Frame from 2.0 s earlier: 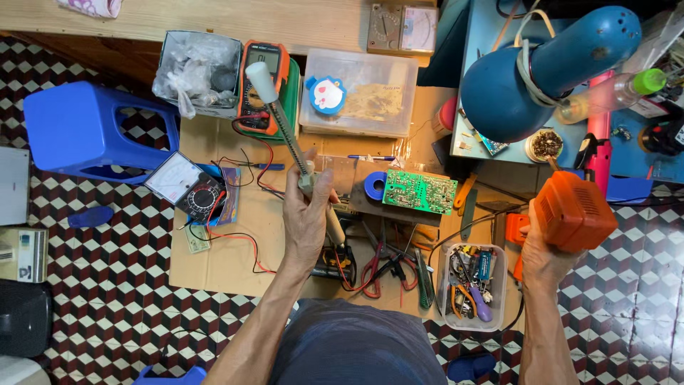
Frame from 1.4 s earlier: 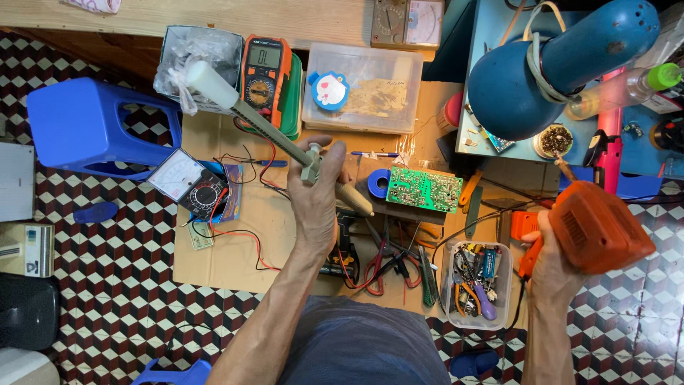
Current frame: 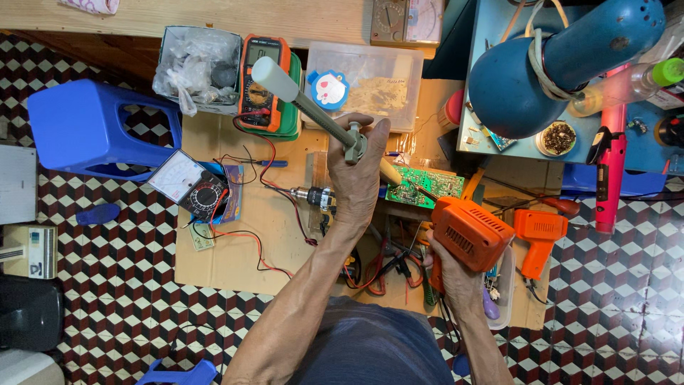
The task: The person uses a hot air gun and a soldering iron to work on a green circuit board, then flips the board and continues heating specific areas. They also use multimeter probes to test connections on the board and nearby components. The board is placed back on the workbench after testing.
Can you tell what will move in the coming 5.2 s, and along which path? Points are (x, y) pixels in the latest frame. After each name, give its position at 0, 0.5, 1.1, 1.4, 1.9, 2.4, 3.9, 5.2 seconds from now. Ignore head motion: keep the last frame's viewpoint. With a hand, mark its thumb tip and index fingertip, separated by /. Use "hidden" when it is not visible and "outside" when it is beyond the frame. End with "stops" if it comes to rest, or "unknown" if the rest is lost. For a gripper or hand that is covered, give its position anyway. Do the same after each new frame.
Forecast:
grey-green desoldering pump: (342, 135) (340, 135) (333, 132) (333, 133) (336, 127) (341, 124) (364, 196) (381, 326)
orange soldering gun: (470, 234) (471, 233) (469, 232) (469, 233) (469, 232) (470, 231) (548, 282) (510, 336)
left hand: (384, 128)/(371, 123) (382, 128)/(368, 122) (375, 125)/(362, 121) (376, 128)/(363, 122) (385, 121)/(368, 111) (387, 118)/(374, 111) (364, 217)/(365, 175) (403, 356)/(422, 328)
right hand: (432, 240)/(432, 234) (431, 238)/(433, 233) (430, 238)/(431, 231) (429, 239)/(431, 233) (430, 237)/(431, 230) (431, 237)/(432, 230) (499, 266)/(508, 253) (450, 335)/(445, 309)

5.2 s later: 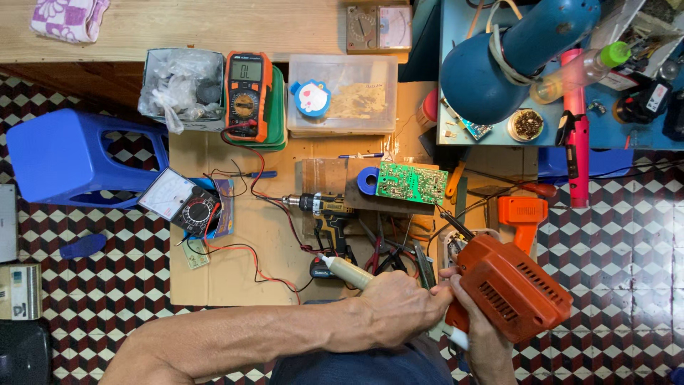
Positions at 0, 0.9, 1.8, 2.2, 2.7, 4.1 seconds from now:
grey-green desoldering pump: (390, 296) (360, 172) (357, 164) (322, 155) (321, 117) (336, 112)
orange soldering gun: (508, 287) (588, 160) (583, 174) (592, 174) (516, 213) (459, 207)
left hand: (414, 320)/(429, 292) (390, 177)/(365, 155) (386, 171)/(367, 155) (351, 152)/(330, 133) (354, 103)/(344, 103) (373, 101)/(357, 98)
right hand: (454, 295)/(447, 273) (548, 159)/(577, 144) (548, 168)/(574, 159) (550, 167)/(572, 158) (473, 212)/(476, 200) (427, 216)/(425, 211)

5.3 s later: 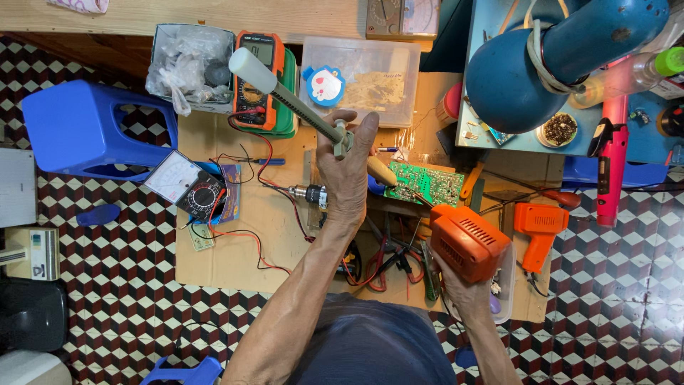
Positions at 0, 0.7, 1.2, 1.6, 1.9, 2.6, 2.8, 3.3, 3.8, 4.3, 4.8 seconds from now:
orange soldering gun: (468, 242) (473, 237) (467, 240) (454, 252) (461, 245) (466, 232) stops
right hand: (434, 255)/(439, 242) (435, 243)/(434, 240) (436, 256)/(445, 236) (447, 257)/(456, 246) (443, 256)/(448, 239) (434, 246)/(445, 229) (437, 248)/(444, 234) stops

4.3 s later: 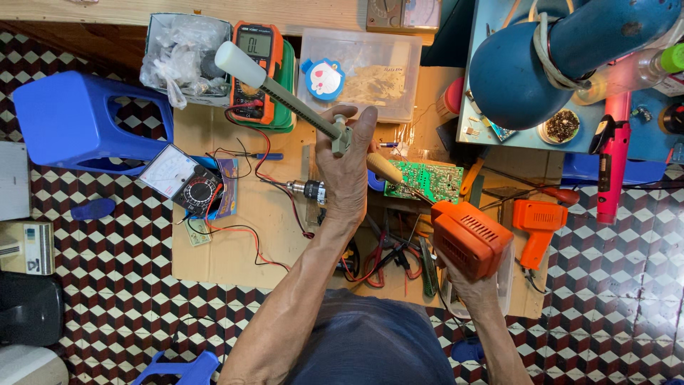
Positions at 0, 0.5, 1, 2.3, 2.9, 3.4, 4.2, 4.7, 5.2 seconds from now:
grey-green desoldering pump: (326, 128) (339, 122) (361, 104) (302, 213) (288, 206) stops
orange soldering gun: (470, 238) (470, 238) (470, 238) (493, 301) (473, 279) stops
green circuit board: (424, 182) (424, 182) (424, 182) (424, 182) (424, 182) (409, 184) (423, 210) stops
left hand: (370, 121)/(356, 112) (379, 114)/(366, 107) (402, 100)/(389, 95) (315, 237)/(306, 212) (285, 227)/(268, 197) (325, 219)/(312, 194) (391, 211)/(389, 202) (394, 210)/(395, 204) (393, 205)/(392, 201)
right hand: (437, 251)/(443, 237) (435, 250)/(442, 236) (435, 251)/(442, 235) (490, 316)/(519, 313) (406, 254)/(432, 213) (381, 223)/(398, 174) (432, 207)/(407, 200) (428, 209)/(404, 203) (423, 208)/(398, 208)

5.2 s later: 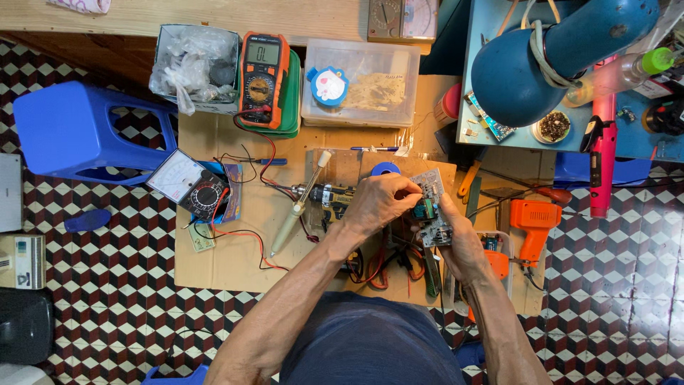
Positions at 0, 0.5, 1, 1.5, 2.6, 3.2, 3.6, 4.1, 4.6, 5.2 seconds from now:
left hand: (419, 195)/(417, 191) (421, 198)/(420, 192) (416, 189)/(414, 185) (420, 192)/(419, 192) (417, 192)/(416, 195) (420, 189)/(418, 190) (419, 188)/(417, 191) (417, 192)/(416, 188) (419, 190)/(418, 187) (404, 180)/(402, 177)

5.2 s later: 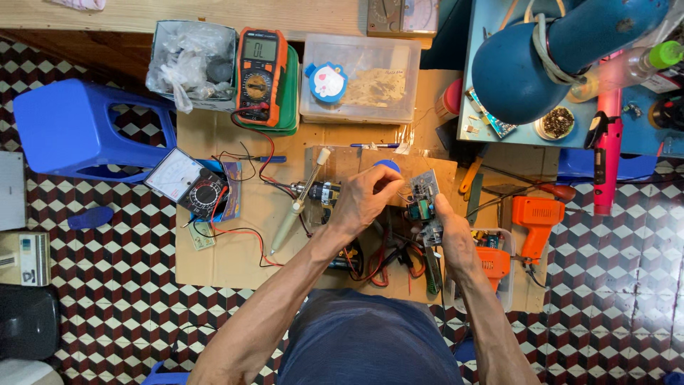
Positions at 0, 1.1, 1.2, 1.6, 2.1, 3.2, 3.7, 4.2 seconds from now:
green circuit board: (426, 207) (422, 199) (422, 198) (423, 205) (431, 206) (459, 213) (457, 215) (451, 214)
left hand: (401, 184)/(399, 180) (408, 200)/(406, 192) (406, 196)/(405, 190) (403, 207)/(404, 197) (412, 201)/(409, 192) (448, 203)/(447, 195) (446, 206)/(445, 201) (438, 201)/(436, 196)
right hand: (442, 199)/(416, 208) (436, 197)/(417, 218) (438, 195)/(416, 216) (439, 203)/(415, 218) (447, 207)/(423, 223) (477, 208)/(446, 212) (476, 208)/(446, 212) (470, 207)/(438, 218)

